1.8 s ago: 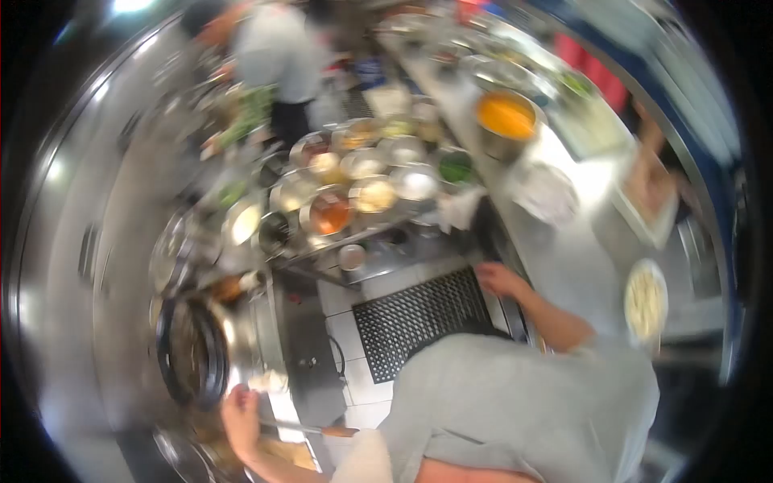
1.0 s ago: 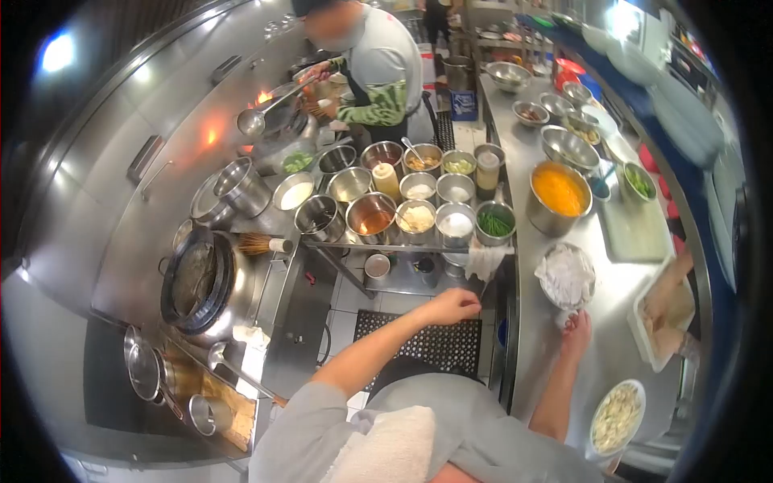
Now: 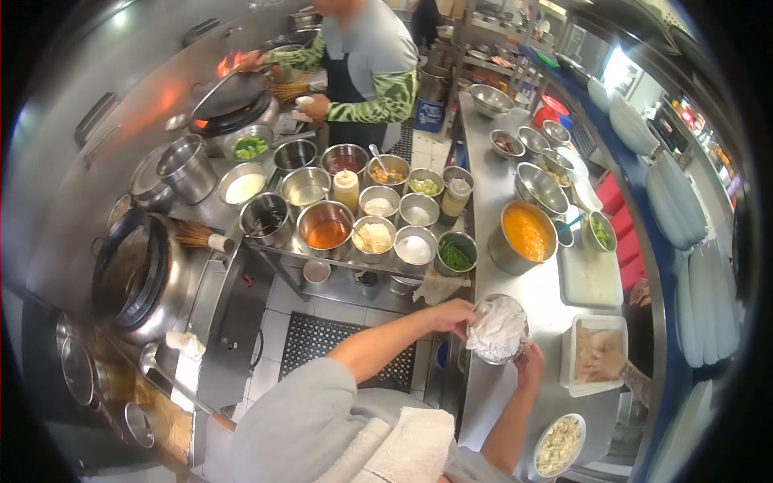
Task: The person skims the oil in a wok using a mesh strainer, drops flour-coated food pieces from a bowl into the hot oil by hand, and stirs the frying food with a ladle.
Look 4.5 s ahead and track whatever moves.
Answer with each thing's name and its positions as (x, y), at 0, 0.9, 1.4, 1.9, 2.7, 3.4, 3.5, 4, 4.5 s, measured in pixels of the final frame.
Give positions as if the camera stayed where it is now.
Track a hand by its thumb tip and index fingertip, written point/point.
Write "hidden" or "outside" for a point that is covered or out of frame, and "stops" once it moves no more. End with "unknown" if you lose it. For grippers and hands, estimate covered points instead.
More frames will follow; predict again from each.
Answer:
metal bowl of flour-coated food: (496, 328) (195, 358) (151, 335) (152, 321) (170, 302) (201, 294) stops
left hand: (476, 322)/(477, 320) (198, 392)/(196, 386) (155, 362)/(158, 366) (151, 342)/(149, 336) (178, 331)/(174, 327) (198, 313)/(200, 312) (201, 311)/(202, 309) (199, 314)/(199, 311) (217, 325)/(223, 324)
right hand: (526, 344)/(523, 341) (174, 330)/(165, 327) (131, 318)/(129, 317) (112, 289)/(110, 288) (146, 268)/(141, 274) (176, 255)/(171, 252) (179, 256)/(174, 251) (239, 279)/(242, 269) (362, 306)/(371, 303)

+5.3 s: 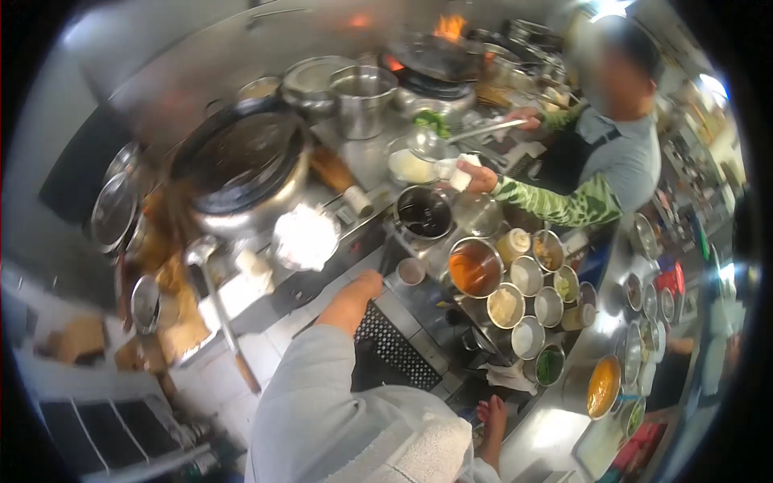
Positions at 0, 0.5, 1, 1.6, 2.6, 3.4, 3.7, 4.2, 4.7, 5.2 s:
left hand: (378, 292)/(374, 287) (368, 268)/(365, 258) (382, 371)/(381, 367) (290, 406)/(289, 402) (512, 389)/(507, 387) (280, 411)/(280, 415) (287, 405)/(287, 405) (298, 409)/(297, 407) (279, 401)/(279, 400) (265, 391)/(266, 388)
right hand: (495, 396)/(493, 395) (486, 425)/(481, 422) (515, 413)/(511, 407) (525, 380)/(519, 381) (520, 384)/(514, 384) (433, 411)/(430, 411) (398, 342)/(400, 338) (376, 300)/(375, 296) (391, 308)/(395, 311) (395, 328)/(398, 329)

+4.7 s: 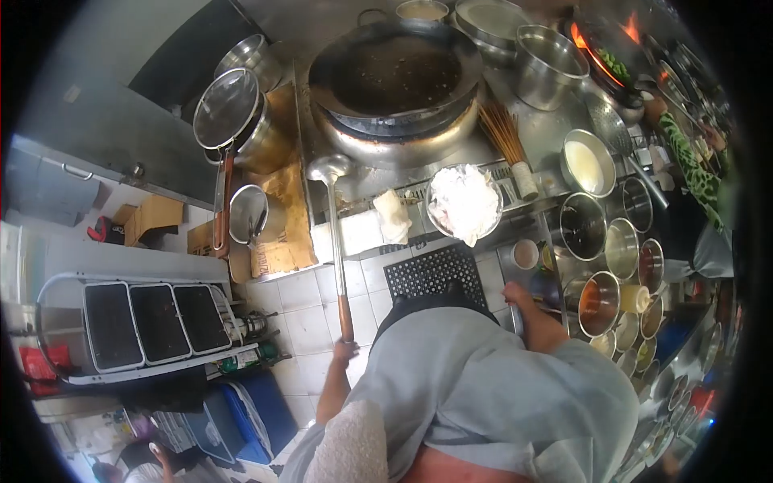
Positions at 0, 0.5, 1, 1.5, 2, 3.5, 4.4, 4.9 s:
left hand: (355, 340)/(355, 338) (344, 325)/(346, 321) (347, 327)/(348, 326) (346, 333)/(347, 330) (345, 328)/(351, 329) (304, 273)/(308, 272) (416, 279)/(430, 276) unknown
right hand: (500, 292)/(502, 295) (495, 313)/(497, 315) (509, 303)/(516, 303) (497, 229)/(500, 218) (503, 221)/(500, 215) (454, 296)/(458, 303) (513, 360)/(516, 356) (523, 329)/(524, 328)

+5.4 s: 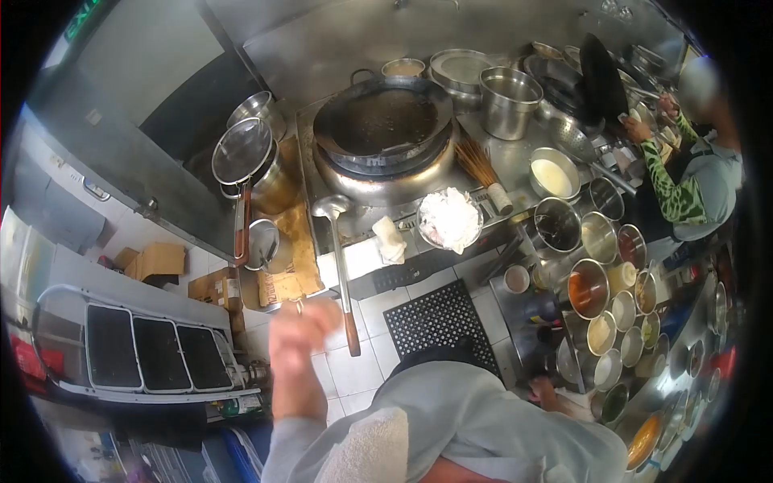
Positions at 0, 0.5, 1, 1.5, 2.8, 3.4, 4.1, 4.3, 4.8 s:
fine mesh strainer with metal handle: (242, 150) (242, 150) (242, 150) (242, 150) (242, 150) (242, 150) (241, 151) (240, 151) (252, 126)
left hand: (298, 353)/(308, 351) (366, 410)/(361, 411) (365, 405)/(360, 407) (360, 407)/(357, 409) (367, 409)/(364, 410) (364, 403)/(363, 402) (245, 224)/(233, 228) (248, 227)/(236, 226) (277, 206)/(277, 201)
right hand: (526, 388)/(531, 387) (540, 440)/(543, 441) (536, 447)/(541, 442) (539, 446)/(543, 443) (540, 445)/(542, 443) (540, 446)/(543, 444) (523, 317)/(528, 295) (500, 263)/(508, 216) (347, 215)/(345, 197)

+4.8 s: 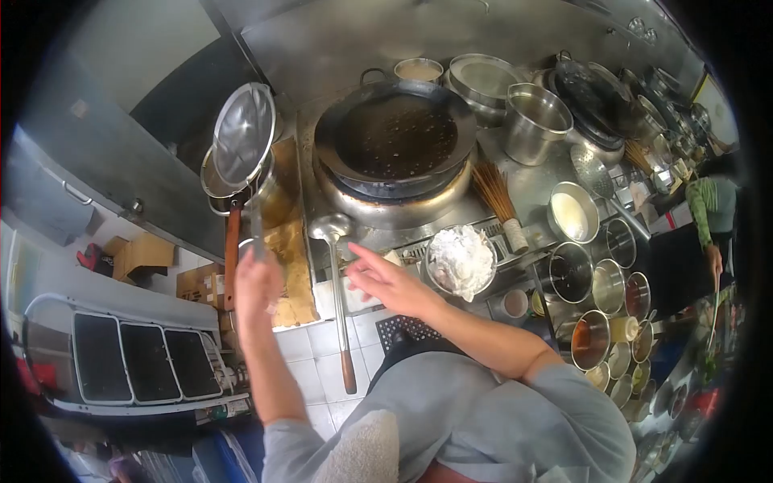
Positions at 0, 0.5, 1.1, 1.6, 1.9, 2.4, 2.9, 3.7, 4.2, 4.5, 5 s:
fine mesh strainer with metal handle: (244, 133) (419, 41) (454, 71) (418, 107) (394, 125) (382, 137) (446, 67) (407, 135) (355, 85) (336, 53) (316, 79)
left hand: (270, 257)/(270, 250) (386, 292)/(383, 273) (328, 381)/(324, 388) (349, 402)/(350, 405) (342, 396)/(346, 394) (348, 403)/(350, 398) (348, 401)/(347, 394) (349, 397)/(352, 398) (346, 408)/(345, 404) (340, 400)/(346, 400) (333, 426)/(338, 425)
right hand: (355, 281)/(352, 249) (446, 200)/(440, 195) (520, 125)/(518, 122) (493, 143)/(488, 142) (482, 161)/(475, 156) (483, 178)/(471, 172) (519, 122)/(515, 114) (510, 173)/(501, 166) (460, 121)/(451, 116) (423, 82)/(419, 81) (354, 73)/(354, 74)

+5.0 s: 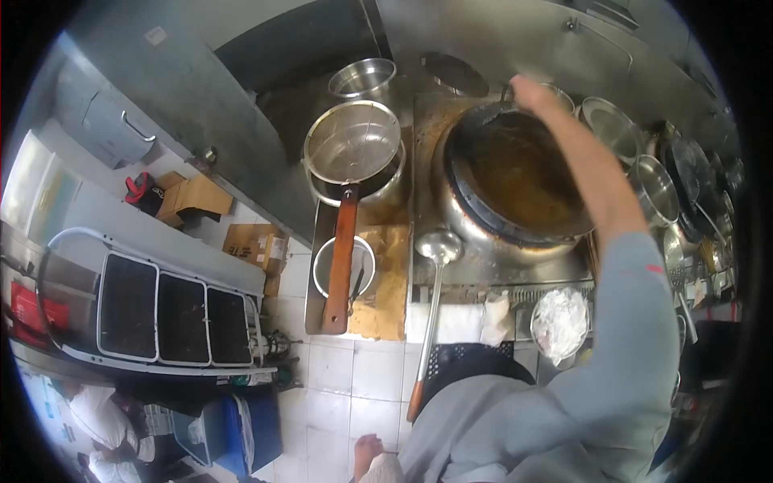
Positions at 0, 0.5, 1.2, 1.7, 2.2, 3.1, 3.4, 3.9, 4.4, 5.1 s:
metal bowl of flour-coated food: (560, 324) (560, 324) (560, 323) (561, 325) (560, 306) (527, 313) (530, 306) (516, 290) (512, 309) (537, 295)
fine mesh strainer with metal handle: (454, 75) (356, 127) (354, 135) stops
flour-coated food piece: hidden hidden hidden (587, 305) (637, 259) (582, 215) stops
flour-coated food piece: hidden hidden hidden hidden hidden hidden (563, 294) (540, 178) (524, 190) (524, 190)
left hand: (368, 436)/(374, 435) (429, 344)/(430, 340) (536, 352)/(537, 351) (540, 344)/(542, 337) (536, 335)/(539, 326) (507, 346)/(512, 339) (511, 335)/(514, 321) (502, 330)/(503, 315) (492, 345)/(496, 336) (521, 326)/(523, 308)
right hand: (521, 94)/(517, 93) (388, 242)/(382, 227) (583, 297)/(584, 289) (591, 304)/(582, 290) (636, 242)/(634, 231) (575, 306)/(565, 292) (568, 305)/(568, 289) (540, 173)/(539, 163) (549, 289)/(531, 283) (564, 297)/(550, 287)

